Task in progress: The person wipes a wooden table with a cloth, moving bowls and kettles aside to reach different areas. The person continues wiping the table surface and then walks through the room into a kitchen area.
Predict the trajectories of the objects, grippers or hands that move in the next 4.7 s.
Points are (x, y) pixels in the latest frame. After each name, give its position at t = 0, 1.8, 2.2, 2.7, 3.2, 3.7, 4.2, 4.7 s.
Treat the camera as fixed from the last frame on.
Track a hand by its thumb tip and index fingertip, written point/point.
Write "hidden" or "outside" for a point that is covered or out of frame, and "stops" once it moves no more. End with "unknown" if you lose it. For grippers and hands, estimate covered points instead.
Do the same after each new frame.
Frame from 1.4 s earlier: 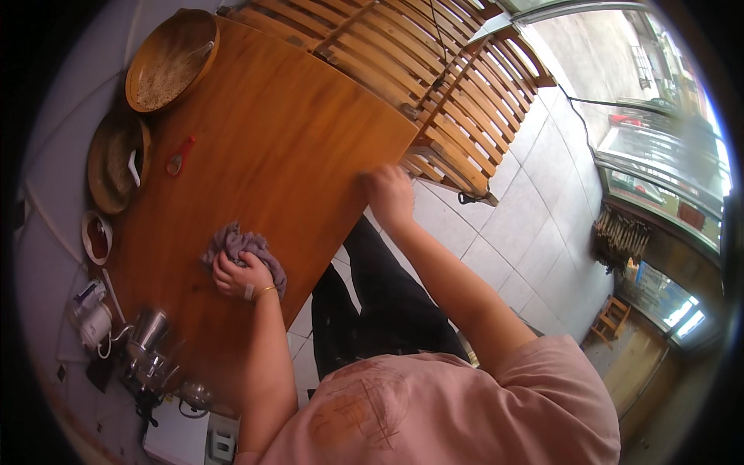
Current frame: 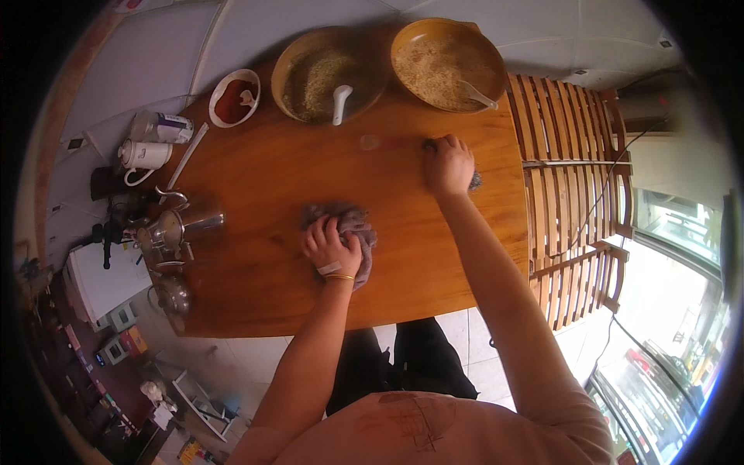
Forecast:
dark steel wool scrubber: (456, 167) (450, 153) (445, 157) (441, 176) (442, 154) (428, 140) (424, 169) (415, 215)
right hand: (433, 145)/(437, 146) (425, 133)/(435, 142) (422, 142)/(431, 147) (417, 146)/(428, 151) (425, 148)/(433, 152) (400, 110)/(399, 111) (386, 151)/(392, 153) (388, 189)/(393, 187)

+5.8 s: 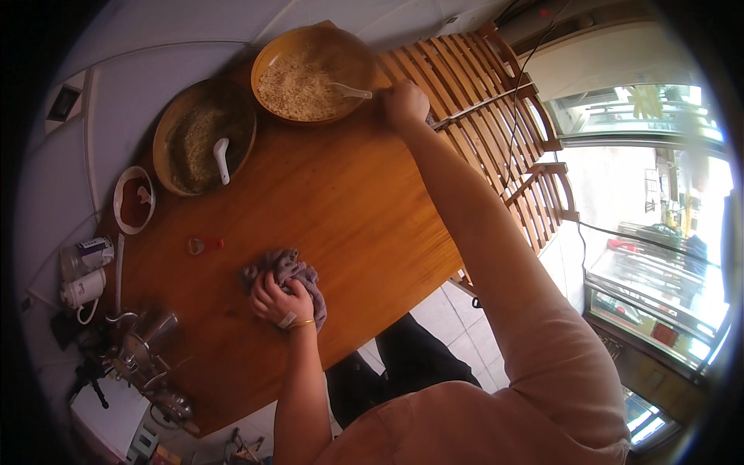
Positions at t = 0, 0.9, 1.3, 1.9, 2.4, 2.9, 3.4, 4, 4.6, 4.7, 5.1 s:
purple-gray cloth: (288, 277) (288, 281) (287, 281) (287, 281) (285, 281) (287, 279) (287, 276) (289, 277) (291, 284) (288, 297) (288, 297)
dark steel wool scrubber: (416, 114) (422, 117) (411, 101) (414, 121) (376, 145) (375, 145) (362, 140) (360, 141) (320, 181) (321, 182) (331, 176)
left hand: (284, 281)/(271, 273) (283, 284)/(268, 276) (282, 285)/(268, 278) (282, 284)/(267, 277) (280, 283)/(266, 276) (284, 281)/(269, 274) (287, 279)/(273, 273) (289, 279)/(274, 272) (289, 277)/(270, 272) (269, 263)/(250, 255) (188, 175)/(199, 172)
right hand: (384, 100)/(394, 102) (386, 97)/(393, 99) (387, 97)/(395, 99) (379, 102)/(380, 106) (336, 133)/(337, 129) (348, 114)/(350, 114) (325, 117)/(325, 117) (319, 122)/(325, 123) (277, 177)/(283, 175) (297, 175)/(304, 173) (322, 173)/(327, 169)

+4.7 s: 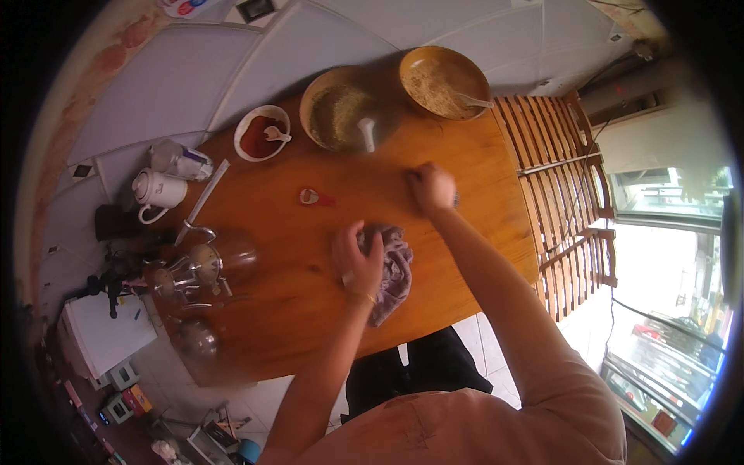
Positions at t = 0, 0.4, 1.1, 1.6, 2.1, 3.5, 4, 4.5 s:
dark steel wool scrubber: (430, 186) (439, 184) (434, 174) (416, 130) (399, 112) (347, 112) stops
brown bowl of greenish powder with spoon: (349, 110) (351, 111) (333, 165) (315, 197) stops
left hand: (375, 232)/(359, 221) (319, 137)/(324, 140) (302, 215)/(304, 211) (278, 248)/(284, 244) (333, 300)/(324, 295) unknown
right hand: (413, 173)/(418, 174) (432, 179)/(437, 177) (424, 166)/(427, 162) (382, 123)/(385, 122) (380, 105)/(383, 107) (311, 123)/(314, 120) (311, 120)/(314, 116) (317, 120)/(322, 116)

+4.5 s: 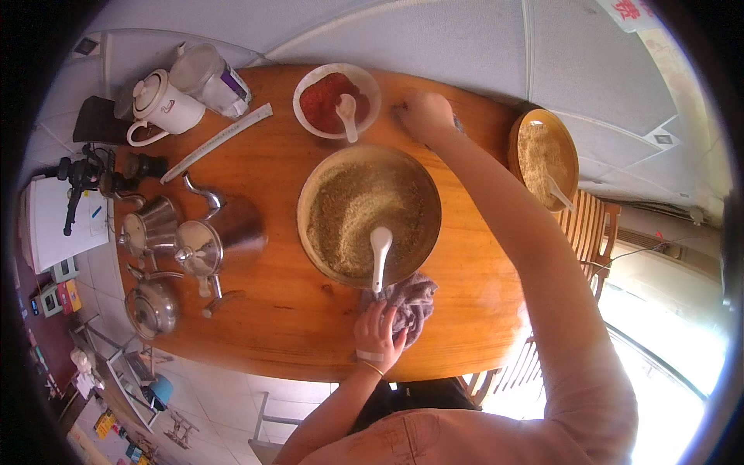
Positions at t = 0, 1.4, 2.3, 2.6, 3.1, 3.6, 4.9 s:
purple-gray cloth: (406, 306) (406, 303) (457, 324) stops
dark steel wool scrubber: (430, 119) (439, 118) (508, 252) (516, 263) (516, 260) (518, 196) (514, 232)
yellow bowl of beige powder with spoon: (544, 160) (544, 160) (544, 160) (544, 159) (516, 227) (397, 369) (341, 340)
left hand: (404, 329)/(394, 307) (404, 328)/(393, 305) (499, 217)/(489, 206) (508, 175)/(506, 176) (449, 262)/(452, 253) (353, 408)/(339, 381) (415, 363)/(414, 338)
right hand: (398, 112)/(404, 110) (400, 106)/(404, 106) (504, 234)/(505, 235) (514, 251)/(516, 250) (514, 250)/(516, 250) (502, 191)/(506, 193) (498, 197)/(503, 197)

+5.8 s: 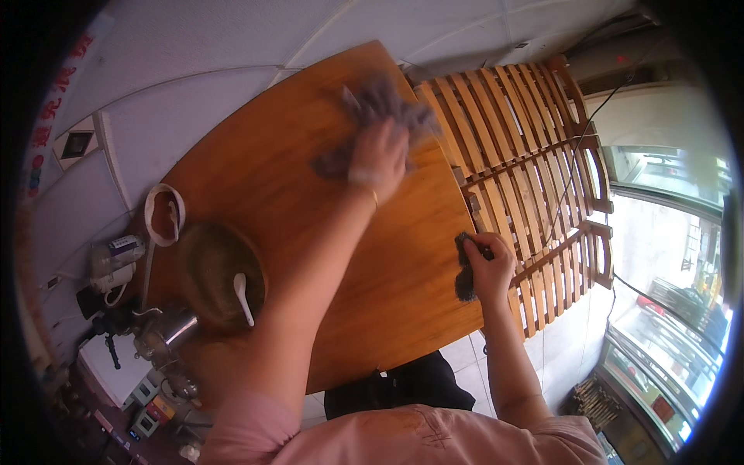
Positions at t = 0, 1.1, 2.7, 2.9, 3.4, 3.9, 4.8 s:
purple-gray cloth: (378, 122) (373, 248) (342, 263) stops
dark steel wool scrubber: (467, 267) (449, 216) (359, 116) (381, 183) (357, 127) (331, 131) (312, 150)
left hand: (399, 156)/(404, 134) (377, 285)/(385, 262) (373, 297)/(373, 272) (374, 297)/(373, 272) (374, 296)/(375, 272) (377, 295)/(376, 271) (380, 295)/(378, 270)
right hand: (468, 240)/(473, 237) (445, 193)/(450, 187) (334, 128)/(346, 128) (333, 178)/(336, 176) (323, 129)/(330, 126) (299, 138)/(306, 135) (274, 153)/(282, 147)

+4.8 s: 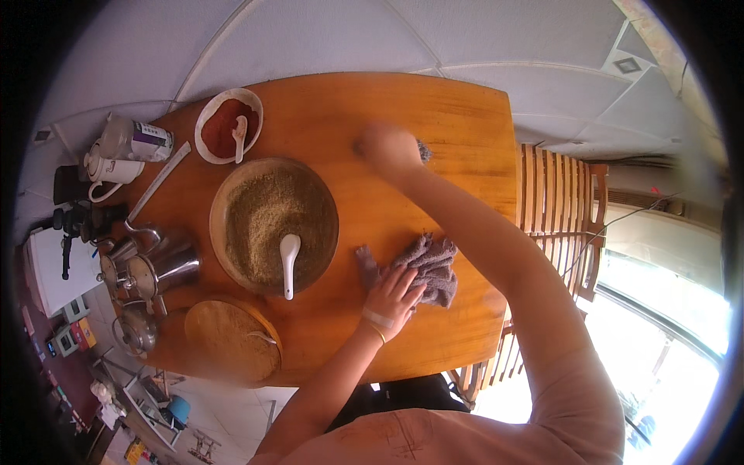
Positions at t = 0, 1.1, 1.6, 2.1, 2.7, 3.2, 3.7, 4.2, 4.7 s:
dark steel wool scrubber: (407, 149) (383, 107) (506, 171) (511, 144) (491, 138) (487, 192) (493, 227) (469, 217) (466, 181)
right hand: (371, 132)/(377, 130) (363, 98)/(364, 96) (490, 145)/(494, 145) (493, 129)/(497, 129) (463, 120)/(467, 121) (471, 177)/(476, 179) (478, 201)/(482, 202) (440, 189)/(444, 189) (434, 175)/(442, 176)

